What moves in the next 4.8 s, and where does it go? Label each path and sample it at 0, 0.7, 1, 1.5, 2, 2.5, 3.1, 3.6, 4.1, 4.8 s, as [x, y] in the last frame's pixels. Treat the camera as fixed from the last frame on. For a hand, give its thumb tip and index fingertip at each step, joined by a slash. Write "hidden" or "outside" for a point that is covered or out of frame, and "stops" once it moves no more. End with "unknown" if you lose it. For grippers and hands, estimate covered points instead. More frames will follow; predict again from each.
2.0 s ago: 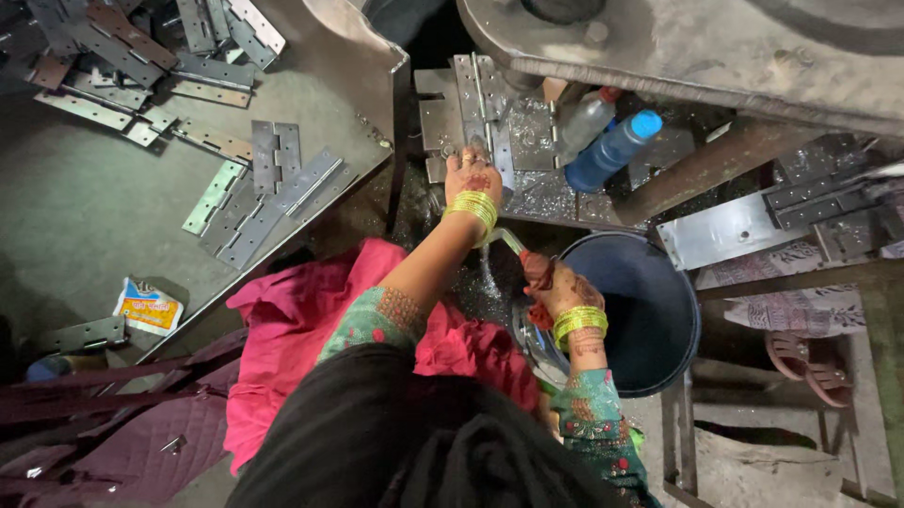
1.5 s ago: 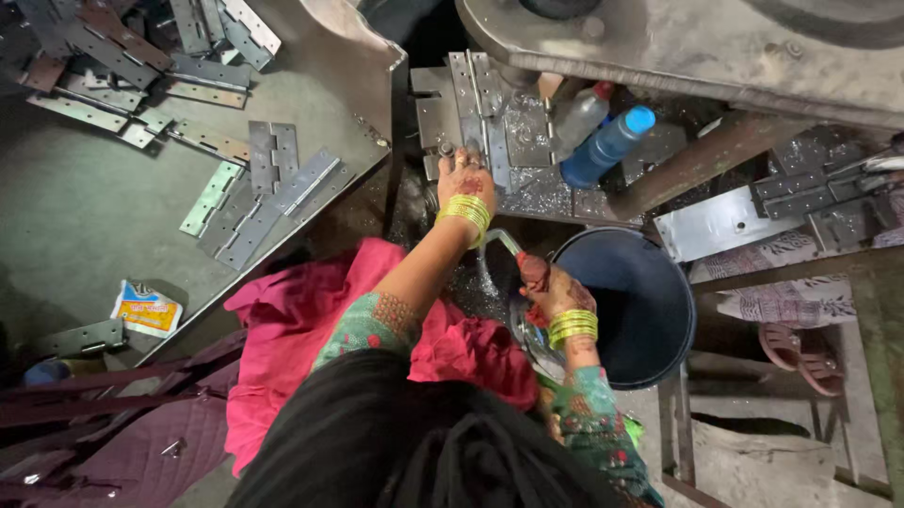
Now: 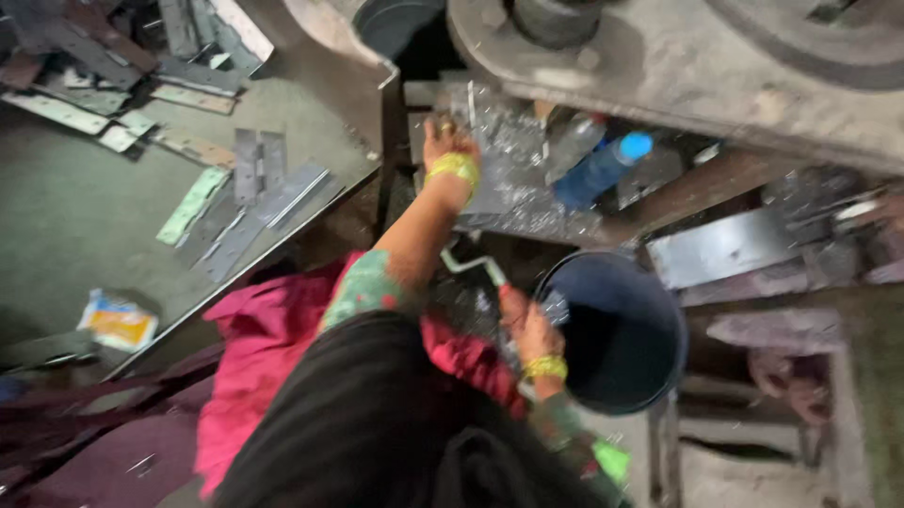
bent metal lever with red handle: [504, 288] [508, 277] [506, 272] [508, 271] [501, 287] [502, 286] [514, 270] [510, 282] [508, 287] [513, 282]
grey steel hinge: [469, 113] [472, 125] [487, 180] [477, 200] [481, 169] [474, 156] [476, 140] [478, 134] [471, 115] [469, 111]
left hand: [467, 138]/[458, 120] [475, 172]/[463, 142] [497, 197]/[502, 186] [476, 205]/[471, 206] [477, 191]/[474, 178] [478, 177]/[475, 168] [473, 173]/[469, 162] [474, 164]/[470, 153] [479, 151]/[474, 136] [291, 181]/[290, 169]
right hand: [500, 325]/[524, 310] [507, 315]/[530, 299] [503, 307]/[522, 289] [504, 306]/[525, 289] [489, 316]/[520, 304] [496, 315]/[527, 300] [509, 307]/[520, 297] [500, 320]/[528, 307] [504, 314]/[523, 304] [505, 314]/[530, 299]

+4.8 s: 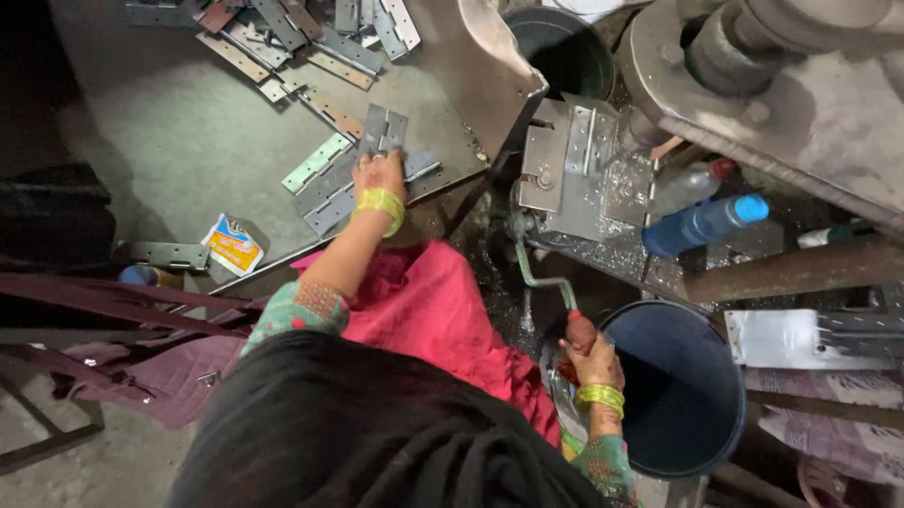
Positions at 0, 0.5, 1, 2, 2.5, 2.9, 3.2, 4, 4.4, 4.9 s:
bent metal lever with red handle: [573, 313] [568, 305] [561, 300] [559, 315] [560, 314] [561, 316] [570, 304] [572, 300] [571, 300] [567, 309]
grey steel hinge: [410, 171] [413, 165] [541, 183] [582, 193] [580, 174] [585, 159] [583, 145] [596, 203] [564, 214] [579, 194]
left hand: [395, 163]/[397, 152] [408, 167]/[414, 160] [516, 182]/[516, 155] [568, 222]/[566, 202] [570, 204]/[566, 190] [566, 187]/[561, 180] [563, 183]/[558, 172] [585, 219]/[596, 206] [564, 220]/[564, 209] [567, 208]/[568, 196]
right hand: [558, 343]/[586, 336] [561, 333]/[584, 329] [547, 328]/[575, 325] [539, 340]/[568, 335] [542, 338]/[568, 336] [551, 338]/[572, 341] [556, 342]/[575, 343] [560, 328]/[580, 323] [558, 333]/[585, 328] [552, 336]/[577, 338]

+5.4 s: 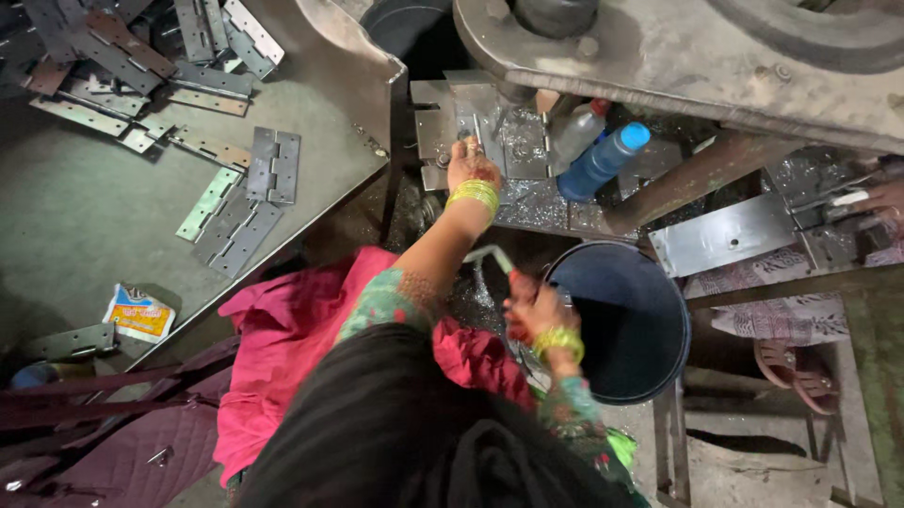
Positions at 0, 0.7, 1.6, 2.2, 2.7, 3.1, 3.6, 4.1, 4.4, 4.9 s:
grey steel hinge: [479, 144] [480, 126] [475, 104] [475, 104] [475, 104] [475, 104] [475, 104] [475, 104] hidden hidden
grey steel hinge: [274, 165] [274, 165] [282, 161] [442, 177] [485, 175] [484, 163] [477, 169] [478, 152] [478, 150] [479, 134]
left hand: [482, 174]/[477, 173] [475, 172]/[474, 158] [255, 167]/[251, 167] [430, 188]/[431, 186] [480, 207]/[475, 196] [490, 201]/[475, 180] [482, 196]/[473, 181] [476, 174]/[470, 157] [473, 183]/[468, 169] [472, 164]/[472, 149]

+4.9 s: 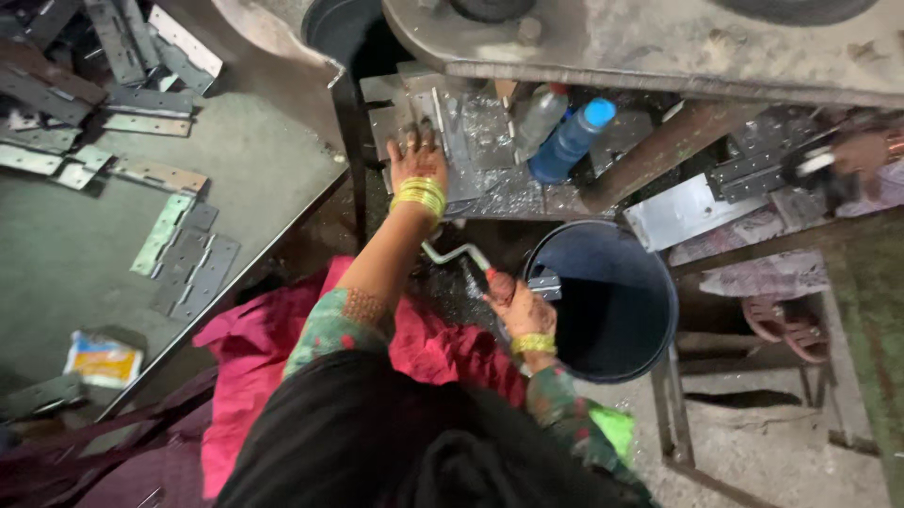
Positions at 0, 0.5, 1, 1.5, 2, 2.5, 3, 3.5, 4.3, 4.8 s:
grey steel hinge: [439, 124] [436, 123] [422, 118] [430, 122] [433, 172] [437, 180] [444, 159] [442, 151] [439, 125] [440, 125]
left hand: [438, 156]/[437, 140] [437, 157]/[436, 138] [427, 150]/[426, 131] [439, 164]/[430, 134] [442, 192]/[448, 164] [441, 200]/[438, 190] [448, 185]/[442, 166] [438, 174]/[432, 162] stops

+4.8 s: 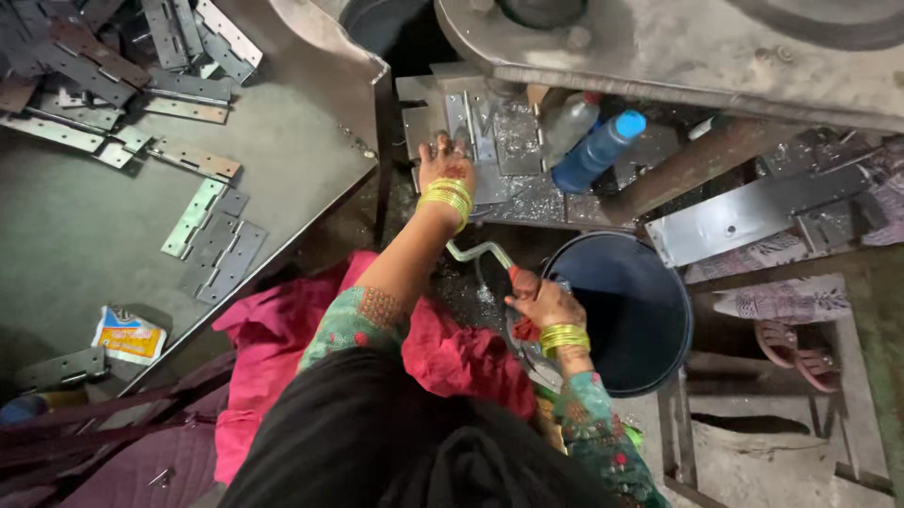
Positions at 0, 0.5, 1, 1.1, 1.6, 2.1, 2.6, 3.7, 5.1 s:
grey steel hinge: [469, 127] [471, 127] [468, 112] [468, 107] [460, 99] [465, 103] [465, 104] [471, 105] [459, 107]
left hand: [464, 170]/[462, 159] [466, 168]/[465, 155] [466, 146]/[465, 130] [466, 137]/[464, 122] [467, 133]/[463, 113] [467, 144]/[463, 140] [467, 150]/[464, 147] [469, 143]/[462, 125] [471, 129]/[491, 125]

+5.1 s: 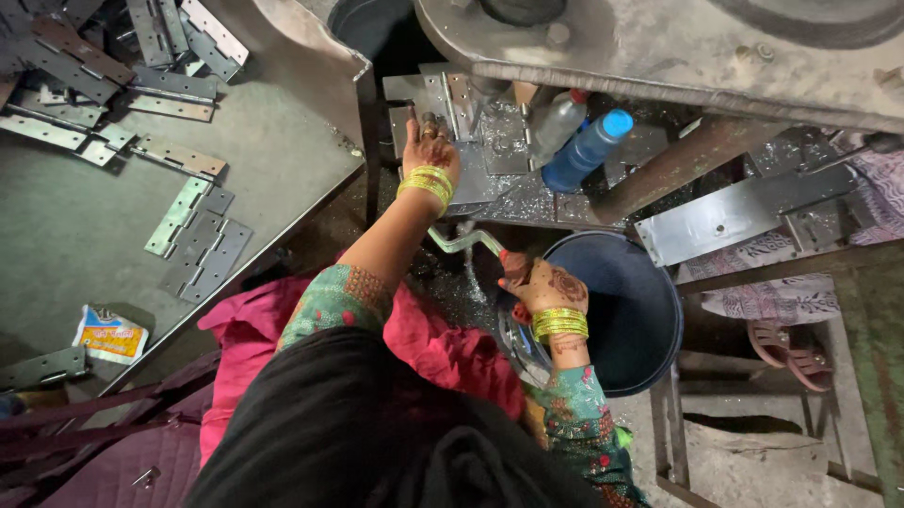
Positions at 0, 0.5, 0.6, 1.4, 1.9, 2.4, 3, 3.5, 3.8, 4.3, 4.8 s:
bent metal lever with red handle: [504, 255] [504, 252] [504, 237] [512, 234] [505, 235] [502, 237] [502, 239] [503, 250] [495, 281] stops
grey steel hinge: [448, 107] [457, 105] [454, 81] hidden hidden hidden hidden hidden hidden hidden hidden
overlapping grey steel hinges: [206, 255] [206, 255] [206, 255] [258, 211] [248, 209] [283, 60] [426, 109] [463, 167] [463, 159] [463, 159] [458, 141]
pale green and grey hinge: [186, 219] [186, 219] [186, 219] [233, 175] [253, 170] stops
left hand: [460, 130]/[480, 126] [455, 150]/[454, 134] [450, 145]/[445, 119] [269, 215]/[240, 189] [251, 226]/[232, 215] [292, 106]/[262, 79] [437, 164]/[453, 138] [463, 201]/[460, 186] [461, 189]/[460, 172] [459, 191]/[456, 170] [459, 173]/[451, 170]
right hand: [503, 287]/[529, 282] [512, 277]/[535, 274] [521, 257]/[544, 240] [541, 226]/[561, 226] [534, 228]/[551, 233] [530, 231]/[546, 232] [528, 233]/[544, 235] [511, 285]/[533, 267] [492, 307]/[518, 298] [484, 308]/[514, 303] [483, 306]/[509, 301]

